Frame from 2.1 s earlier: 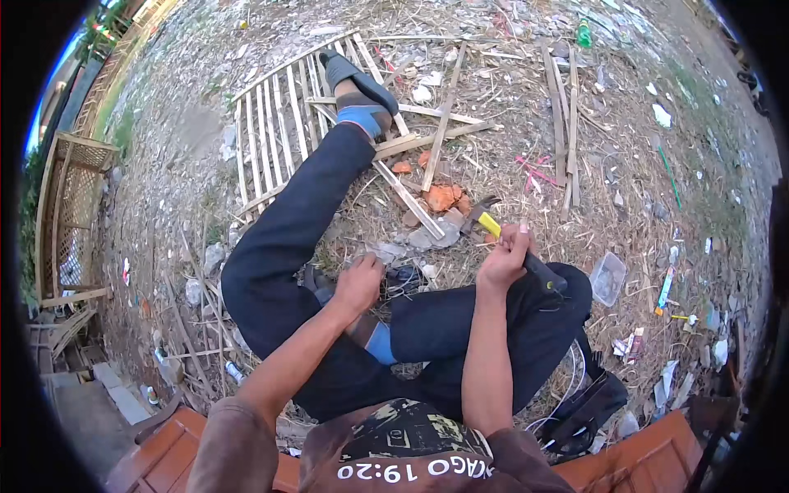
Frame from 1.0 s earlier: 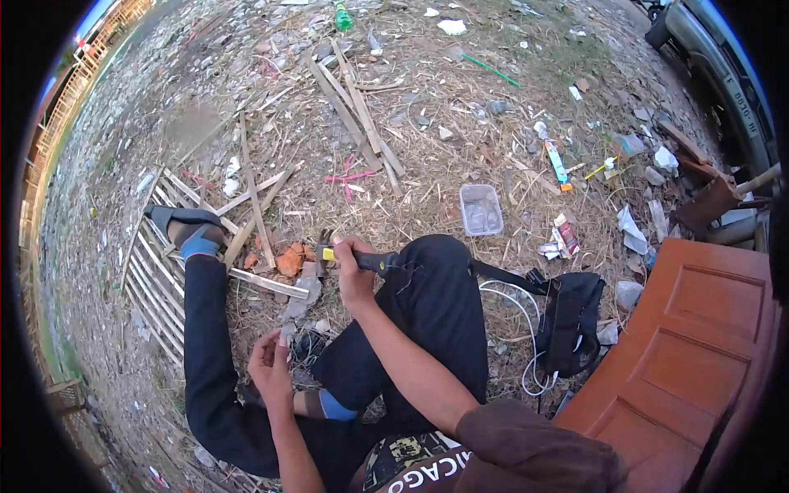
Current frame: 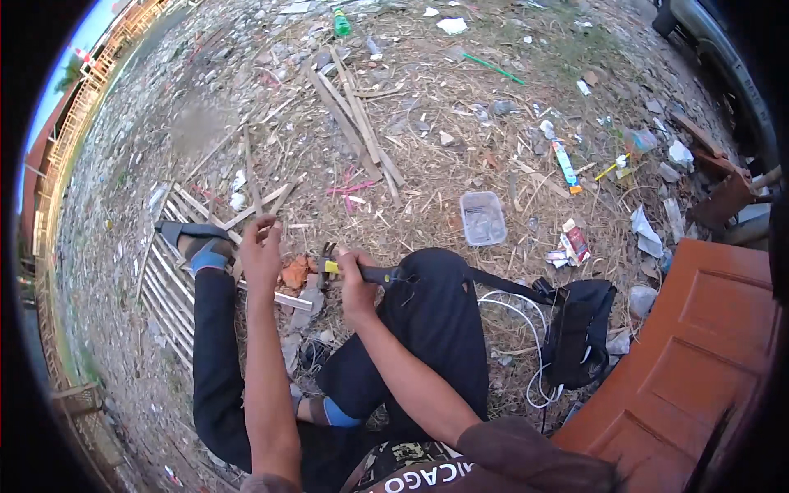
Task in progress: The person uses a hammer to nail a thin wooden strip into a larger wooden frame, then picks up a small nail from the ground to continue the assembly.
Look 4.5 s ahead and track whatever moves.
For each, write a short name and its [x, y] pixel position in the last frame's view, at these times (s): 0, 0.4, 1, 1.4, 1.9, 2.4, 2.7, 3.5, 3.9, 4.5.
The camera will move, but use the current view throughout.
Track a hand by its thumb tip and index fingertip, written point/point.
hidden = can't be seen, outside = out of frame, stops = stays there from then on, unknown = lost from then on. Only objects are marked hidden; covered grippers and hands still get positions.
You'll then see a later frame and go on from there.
claw hammer with yellow and black handle: [345, 269] [355, 266] [363, 256] [369, 251] [379, 244] [382, 239] [344, 233] [339, 212] stops
thin wooden strip: [254, 191] [265, 204] [207, 220] [173, 319] [195, 442] [214, 453] [219, 461] hidden hidden hidden
thin wooden strip: [359, 104] [359, 104] [359, 104] [359, 104] [359, 104] [359, 104] [359, 104] [359, 104] [350, 97] [331, 131]
left hand: [276, 227]/[272, 218] [292, 271]/[275, 267] [275, 314]/[284, 306] [239, 359]/[247, 349] [228, 453]/[230, 447] [262, 453]/[253, 455] [269, 466]/[259, 461] [197, 232]/[189, 228] [197, 230]/[190, 225] [227, 392]/[215, 385]
right hand: [344, 249]/[339, 266] [358, 245]/[362, 265] [366, 235]/[370, 253] [369, 232]/[372, 247] [378, 228]/[381, 242] [377, 223]/[385, 241] [305, 235]/[324, 242] [341, 183]/[356, 170] [383, 161]/[391, 154] [353, 197]/[352, 206]

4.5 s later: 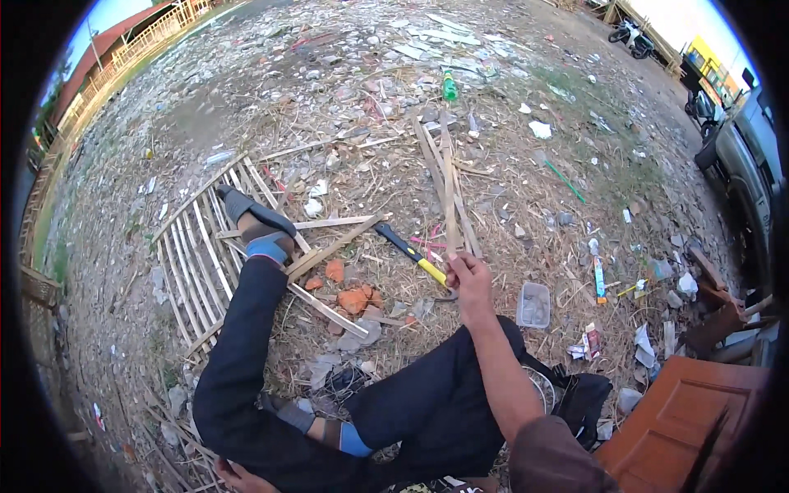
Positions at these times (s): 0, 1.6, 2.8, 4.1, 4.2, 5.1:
claw hammer with yellow and black handle: [418, 260] [480, 247] [414, 270] [422, 278] [405, 285] [415, 293]
thin wooden strip: [449, 191] [222, 310] [285, 226] [289, 234] [300, 231] [282, 247]
left hand: [237, 382]/[225, 370] [175, 319]/[195, 341] [251, 180]/[272, 199] [257, 194]/[285, 211] [270, 195]/[293, 211] [236, 202]/[265, 220]
right hand: [450, 255]/[444, 261] [486, 249]/[487, 244] [402, 303]/[413, 276] [417, 308]/[428, 275] [414, 314]/[415, 292] [417, 314]/[422, 292]

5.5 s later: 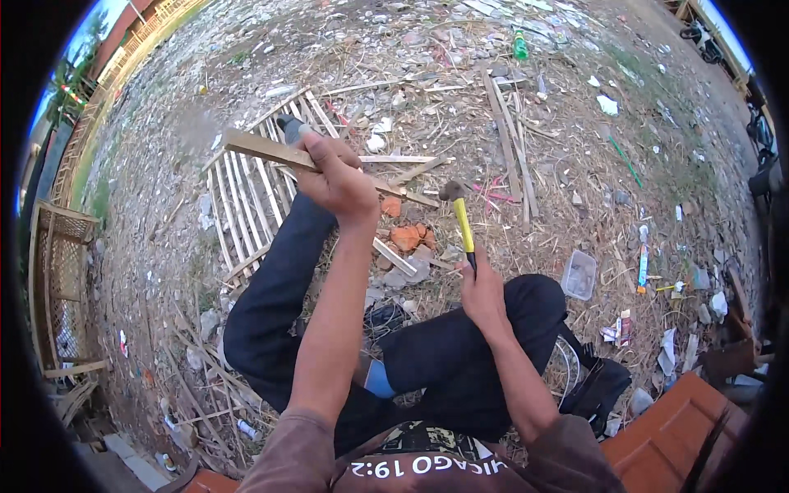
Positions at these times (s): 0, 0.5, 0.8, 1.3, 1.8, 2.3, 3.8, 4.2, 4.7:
claw hammer with yellow and black handle: [467, 238] [474, 236] [440, 247] [420, 252] [460, 243] [456, 257] [461, 177] [480, 176] [489, 169]
thin wooden strip: [343, 173] [324, 190] [324, 192] [315, 216] [326, 219] [325, 199] [402, 110] [393, 119] [398, 120]
left hand: [306, 129]/[330, 148] [287, 143]/[307, 175] [298, 143]/[310, 179] [277, 175]/[280, 202] [285, 183]/[286, 210] [236, 192]/[273, 193] [390, 32]/[386, 77] [373, 37]/[367, 81] [381, 39]/[374, 76]
right hand: [465, 264]/[475, 243] [465, 259]/[473, 243] [433, 270]/[445, 255] [424, 273]/[434, 268] [444, 265]/[451, 265] [448, 274]/[443, 273] [443, 176]/[454, 202] [459, 179]/[462, 199] [446, 171]/[451, 199]

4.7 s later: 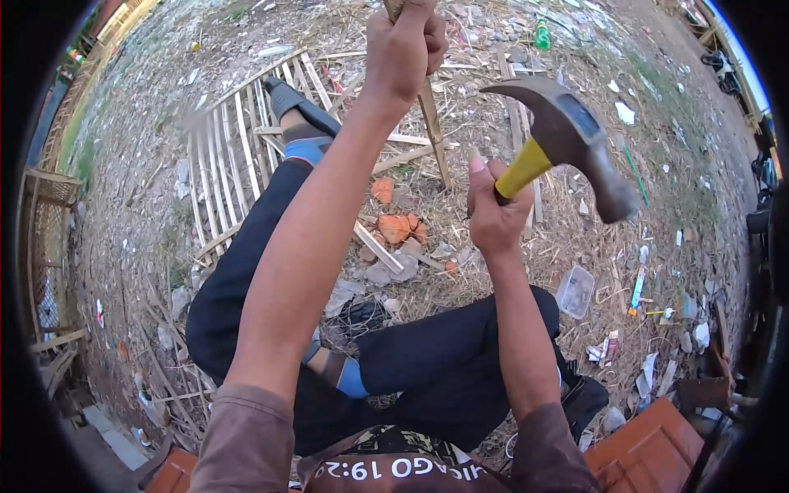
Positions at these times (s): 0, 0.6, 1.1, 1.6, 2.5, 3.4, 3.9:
claw hammer with yellow and black handle: [521, 173] [487, 189] [480, 198] [500, 167] [500, 159] [510, 149] [521, 135]
thin wooden strip: [425, 96] [435, 99] [425, 95] [411, 101] [406, 98] [404, 97] [399, 101]
left hand: outside/[404, 36] outside/[442, 34] outside/[408, 33] [399, 1]/[395, 41] [402, 2]/[375, 45] [397, 2]/[377, 42] [379, 3]/[369, 39]
right hand: [471, 167]/[470, 198] [466, 191]/[473, 212] [468, 198]/[474, 219] [465, 172]/[471, 201] [460, 162]/[471, 192] [471, 150]/[480, 184] [469, 132]/[477, 167]

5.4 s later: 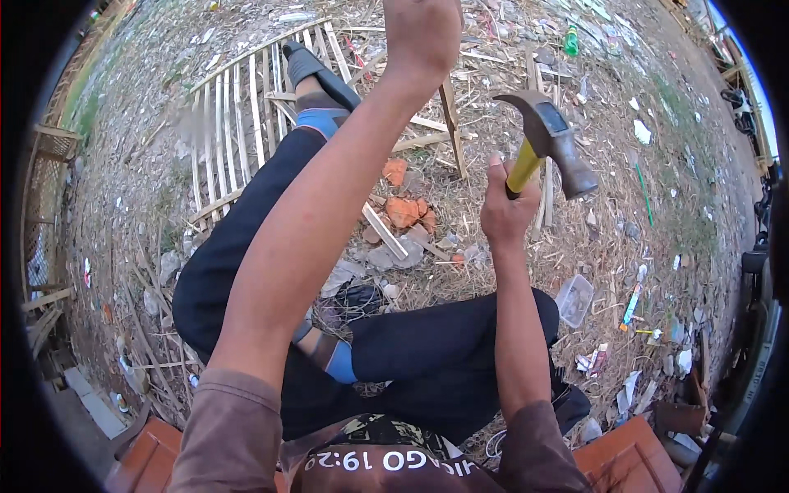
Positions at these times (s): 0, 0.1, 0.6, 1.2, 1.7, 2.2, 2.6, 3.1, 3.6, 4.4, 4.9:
claw hammer with yellow and black handle: [520, 173] [483, 191] [482, 190] [503, 204] [462, 229] [506, 207] [547, 193] [553, 222] [496, 197] [464, 191] [462, 199]
thin wooden strip: [445, 89] [448, 91] [409, 78] [333, 143] [384, 323] [417, 257] [504, 187] [512, 175] [537, 88] [513, 72] [508, 73]
left hand: outside/[448, 17] outside/[441, 15] outside/[369, 22] [270, 94]/[288, 126] [382, 348]/[378, 321] [319, 326]/[353, 328] [564, 117]/[553, 88] [592, 9]/[582, 51] outside outside outside
right hand: [483, 165]/[480, 185] [478, 189]/[478, 202] [475, 196]/[478, 208] [484, 210]/[479, 229] [447, 222]/[444, 244] [474, 193]/[482, 212] [493, 187]/[495, 186] [532, 215]/[497, 214] [478, 196]/[469, 220] [452, 195]/[451, 205] [449, 203]/[448, 210]

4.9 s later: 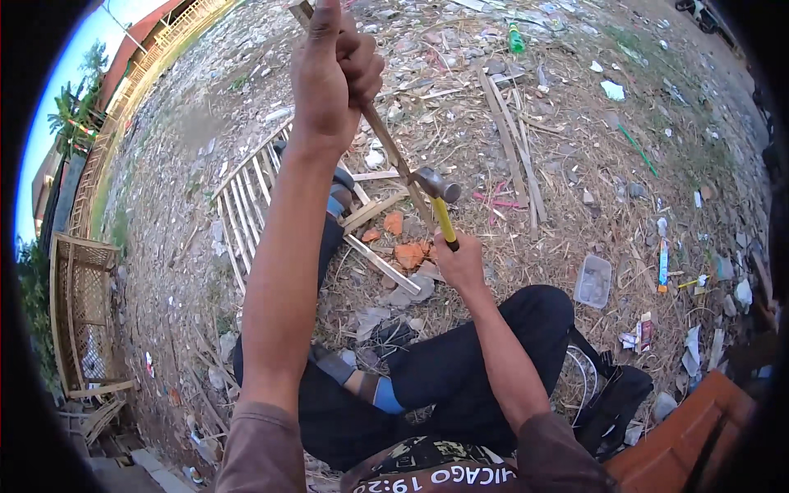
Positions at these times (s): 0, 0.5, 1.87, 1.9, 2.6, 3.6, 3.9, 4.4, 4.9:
claw hammer with yellow and black handle: [446, 227] [450, 217] [451, 215] [451, 212] [464, 215] [474, 189] [460, 217] [456, 222] [457, 223]
thin wooden strip: [378, 129] hidden [391, 138] [393, 139] [410, 146] [395, 145] [397, 139] [401, 148] [421, 144]
right hand: [435, 234]/[439, 240] [436, 226]/[438, 230] [440, 219]/[440, 222] [437, 218]/[438, 220] [446, 222]/[448, 226] [445, 186]/[444, 215] [450, 226]/[450, 234] [447, 226]/[448, 230] [447, 224]/[450, 237]

